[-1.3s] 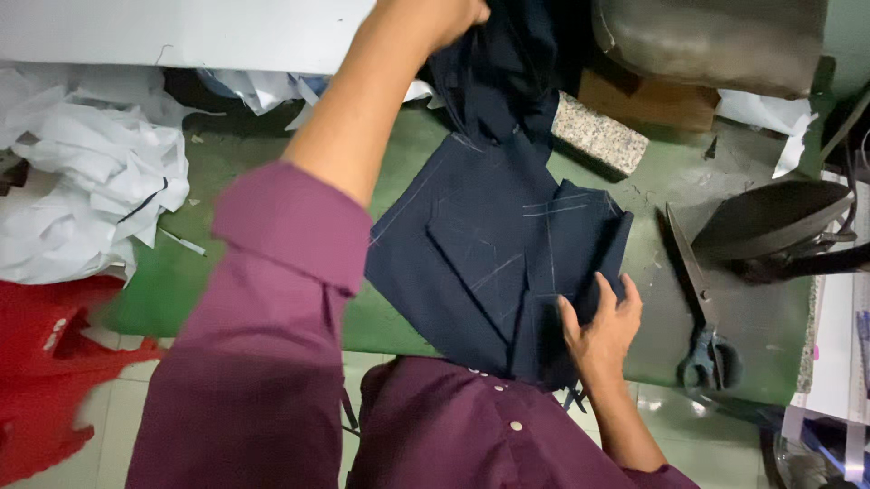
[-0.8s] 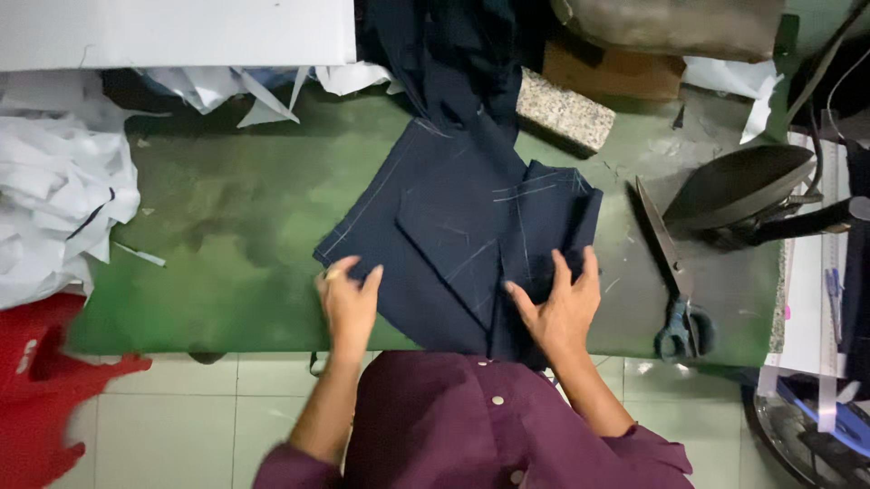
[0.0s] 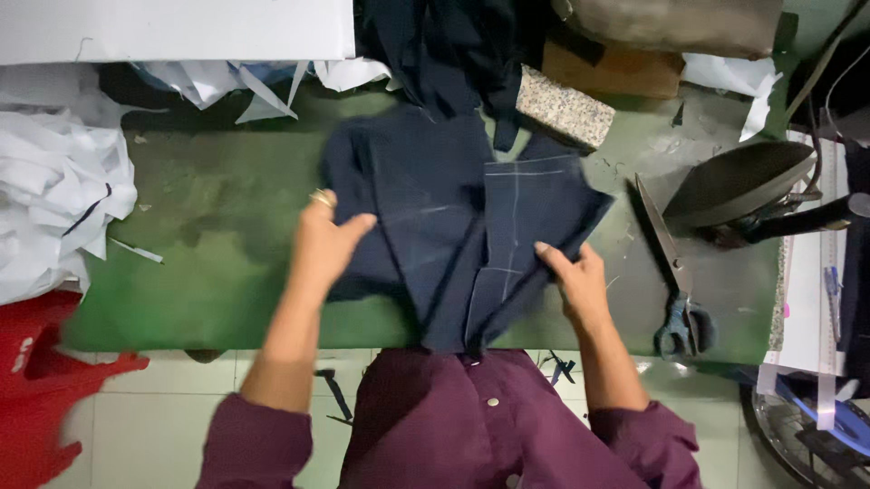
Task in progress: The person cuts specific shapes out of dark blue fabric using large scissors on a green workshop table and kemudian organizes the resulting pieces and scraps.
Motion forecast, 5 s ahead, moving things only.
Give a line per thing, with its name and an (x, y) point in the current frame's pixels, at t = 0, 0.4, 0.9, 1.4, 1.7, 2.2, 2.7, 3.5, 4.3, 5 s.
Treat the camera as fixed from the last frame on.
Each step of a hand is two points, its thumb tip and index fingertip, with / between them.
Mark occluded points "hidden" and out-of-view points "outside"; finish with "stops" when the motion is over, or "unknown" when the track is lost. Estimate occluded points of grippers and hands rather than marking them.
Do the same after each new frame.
large navy fabric panel with chalk grid: (517, 244) (469, 259) (450, 260) (439, 258) (436, 281) (407, 260) (397, 259) (391, 259) (391, 259) (409, 279)
angular navy fabric panel: (394, 197) (348, 147) stops
small navy fabric piece: hidden hidden hidden hidden hidden (437, 248) (437, 248) (520, 270) (665, 4) (665, 4)
small navy fabric cutout: (428, 224) (385, 199) (385, 164) stops
left hand: (370, 218)/(337, 198) (382, 243)/(379, 244) (395, 256)/(382, 242) (389, 247)/(381, 258) (375, 221)/(375, 240) (275, 252)/(262, 252) (397, 243)/(361, 234) (541, 355)/(545, 344) (337, 295)/(340, 294) (239, 286)/(224, 291)
right hand: (536, 246)/(548, 238) (526, 264)/(532, 262) (393, 310)/(384, 300) (421, 284)/(447, 268) (539, 267)/(538, 259) (549, 285)/(560, 275) (522, 225)/(532, 186) (530, 286)/(536, 277) (647, 147)/(660, 118) (590, 292)/(620, 275)

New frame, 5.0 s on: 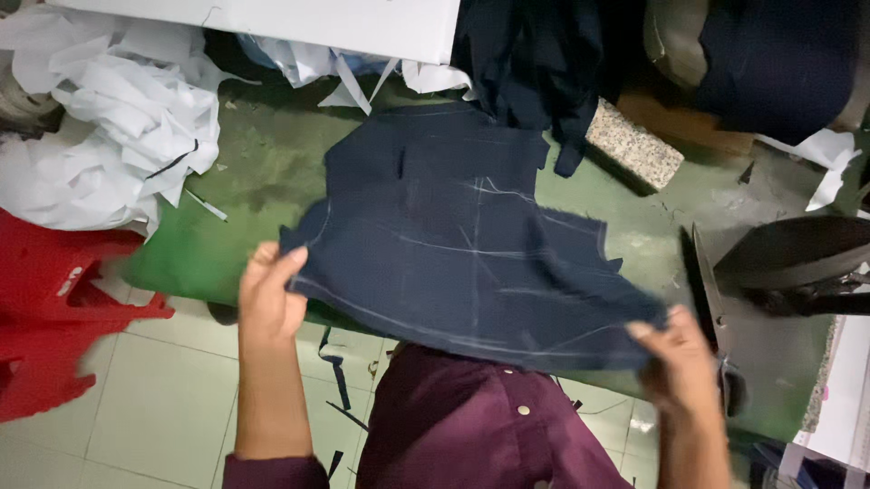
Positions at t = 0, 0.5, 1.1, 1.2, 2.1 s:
large navy fabric panel with chalk grid: (462, 278) (361, 177) (282, 216) (282, 217) (286, 207)
small navy fabric cutout: (462, 156) (462, 156) (485, 243) (488, 247) (746, 266)
left hand: (301, 254)/(287, 255) (49, 145)/(7, 121) (313, 266)/(260, 251) (380, 268)/(346, 235) (504, 295)/(524, 252)
right hand: (633, 328)/(667, 318) (616, 202)/(659, 145) (523, 234)/(550, 229) (510, 238)/(539, 245) (808, 227)/(826, 226)

